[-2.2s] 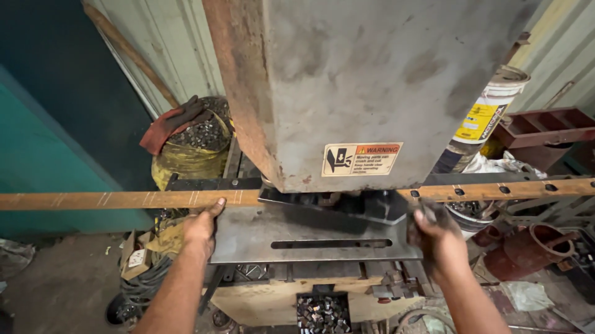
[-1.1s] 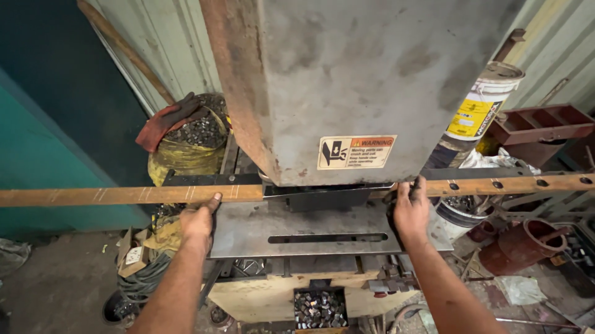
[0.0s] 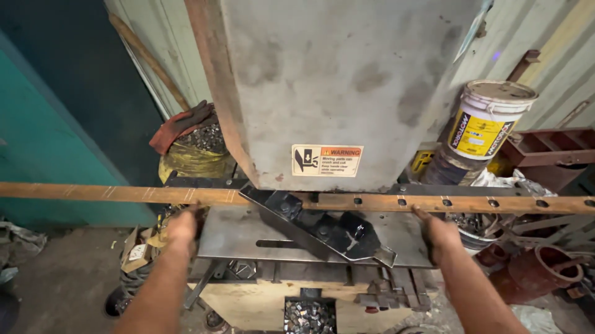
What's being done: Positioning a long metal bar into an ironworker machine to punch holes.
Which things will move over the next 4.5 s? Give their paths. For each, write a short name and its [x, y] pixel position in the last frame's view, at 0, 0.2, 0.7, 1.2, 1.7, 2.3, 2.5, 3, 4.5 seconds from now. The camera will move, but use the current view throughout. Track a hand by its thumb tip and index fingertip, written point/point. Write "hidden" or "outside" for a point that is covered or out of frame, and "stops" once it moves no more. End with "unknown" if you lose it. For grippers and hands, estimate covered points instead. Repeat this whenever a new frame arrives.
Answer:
long rusty flat metal bar: [321, 201] [328, 201] [326, 198] [331, 200] [330, 201] [331, 201] [251, 199] [253, 198] [331, 198]
black hinged punch stripper guard: [319, 227] [319, 227] [319, 227] [319, 227] [319, 227] [321, 220] [325, 205] [326, 201] [331, 221]
left hand: [197, 200]/[198, 206] [185, 197]/[189, 201] [227, 198]/[217, 197] [220, 198]/[218, 197] [219, 198]/[217, 198] [218, 199]/[216, 201] [220, 199]/[214, 203] [220, 196]/[214, 203] [197, 195]/[201, 198]
right hand: [416, 208]/[432, 218] [427, 206]/[438, 207] [449, 199]/[454, 196] [443, 201]/[451, 196] [441, 201]/[447, 198] [390, 240]/[391, 238] [399, 201]/[403, 198] [399, 189]/[398, 192] [431, 202]/[437, 200]

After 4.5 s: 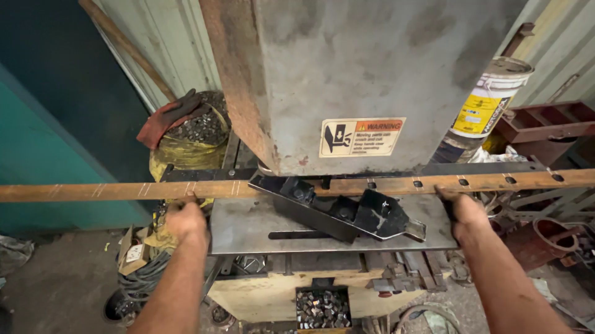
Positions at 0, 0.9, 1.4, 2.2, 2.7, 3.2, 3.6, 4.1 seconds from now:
long rusty flat metal bar: [337, 186] [336, 189] [336, 189] [338, 189] [256, 188] [253, 189] [253, 188] [336, 187]
black hinged punch stripper guard: [335, 210] [335, 210] [335, 210] [333, 207] [335, 190] [331, 189] [331, 190] [331, 215]
left hand: [188, 190]/[193, 194] [211, 191]/[206, 207] [209, 192]/[203, 207] [210, 190]/[204, 206] [211, 190]/[202, 204] [209, 190]/[201, 206] [207, 189]/[200, 203] [177, 189]/[183, 196]
right hand: [444, 185]/[449, 183] [456, 181]/[462, 176] [456, 182]/[461, 177] [410, 218]/[405, 213] [411, 173]/[413, 173] [410, 171]/[410, 166] [410, 173]/[421, 161] [442, 196]/[454, 192]

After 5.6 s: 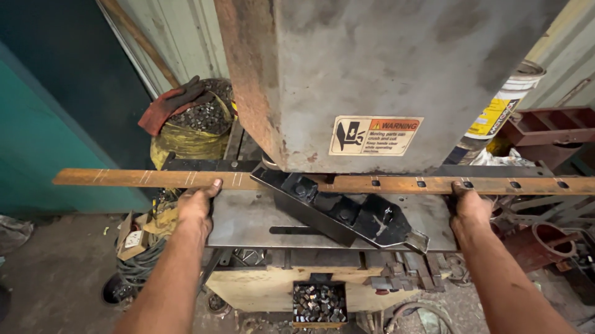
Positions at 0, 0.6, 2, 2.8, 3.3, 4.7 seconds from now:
long rusty flat metal bar: [344, 185] [343, 184] [259, 178] [346, 180] [348, 181] [352, 183]
black hinged punch stripper guard: [337, 211] [337, 211] [336, 181] [333, 203] [337, 210] [337, 210]
left hand: [220, 181]/[216, 183] [219, 182]/[215, 182] [221, 179]/[214, 181] [219, 179]/[213, 176] [201, 178]/[204, 183] [236, 187]/[226, 187]
right hand: [455, 182]/[464, 177] [440, 212]/[446, 213] [428, 166]/[414, 170] [446, 198]/[429, 204] [457, 181]/[461, 180] [467, 177]/[476, 177]

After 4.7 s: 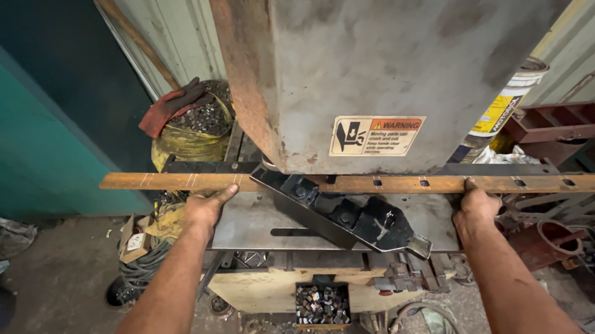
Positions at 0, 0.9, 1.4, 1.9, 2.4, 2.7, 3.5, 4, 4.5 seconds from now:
long rusty flat metal bar: [353, 185] [354, 186] [260, 184] [391, 189] [390, 189] [391, 189] [365, 184] [374, 183] [371, 184]
black hinged punch stripper guard: [338, 213] [336, 214] [339, 188] [338, 185] [337, 186] [339, 186] [340, 213] stops
left hand: [236, 189]/[226, 190] [237, 191]/[227, 188] [236, 190]/[221, 189] [239, 191]/[220, 190] [237, 190]/[221, 189] [238, 191]/[221, 192] [201, 180]/[204, 190] [232, 181]/[222, 182] [225, 181]/[220, 182]
right hand: [470, 177]/[480, 177] [418, 234]/[410, 234] [422, 173]/[425, 169] [425, 166]/[431, 157] [421, 171]/[436, 162] [423, 170]/[425, 160] [468, 187]/[473, 181] [463, 179]/[472, 175] [459, 180]/[471, 176]

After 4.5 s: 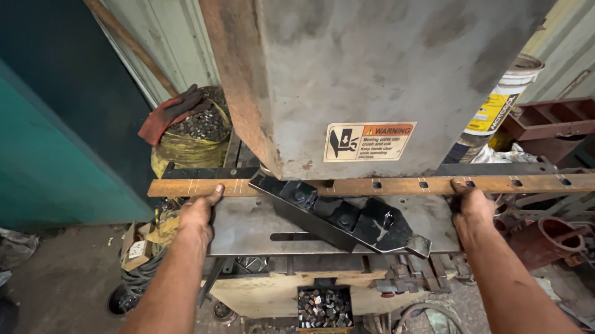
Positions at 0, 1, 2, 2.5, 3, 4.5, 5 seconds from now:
long rusty flat metal bar: [368, 186] [367, 187] [396, 188] [388, 190] [390, 189] [396, 183] [395, 184]
black hinged punch stripper guard: [337, 216] [337, 216] [335, 192] [334, 189] [336, 189] [337, 213] [337, 213]
left hand: [222, 187]/[218, 188] [219, 187]/[213, 192] [219, 188]/[212, 193] [221, 187]/[217, 190] [222, 187]/[216, 192] [247, 191]/[193, 195] [246, 191]/[196, 194]
right hand: [455, 181]/[467, 176] [455, 182]/[465, 178] [421, 176]/[422, 163] [420, 169]/[416, 164] [419, 173]/[420, 160] [462, 177]/[466, 176] [457, 178]/[460, 176]

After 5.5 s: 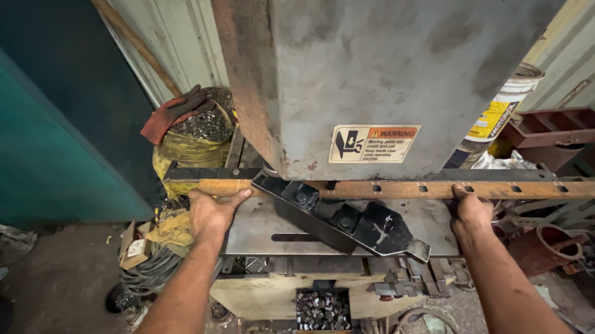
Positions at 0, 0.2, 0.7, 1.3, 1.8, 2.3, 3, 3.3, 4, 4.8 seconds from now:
long rusty flat metal bar: [395, 189] [395, 188] [398, 186] [393, 192] [393, 191] [393, 190] [396, 183] [401, 185] [411, 186] [412, 187]
black hinged punch stripper guard: [338, 217] [338, 217] [339, 213] [337, 190] [337, 190] [336, 190] [333, 226] stops
left hand: [249, 193]/[198, 196] [250, 193]/[197, 196] [250, 193]/[200, 196] [251, 193]/[198, 196] [251, 193]/[197, 193] [250, 192]/[197, 192] [252, 189]/[195, 187] [248, 190]/[199, 184] [253, 192]/[242, 185] [257, 192]/[243, 190]
right hand: [457, 184]/[463, 180] [455, 184]/[460, 183] [417, 239]/[414, 240] [420, 174]/[418, 179] [421, 173]/[413, 176] [421, 174]/[424, 171] [431, 214]/[447, 208] [448, 187]/[451, 186] [458, 184]/[465, 179] [463, 184]/[471, 180]

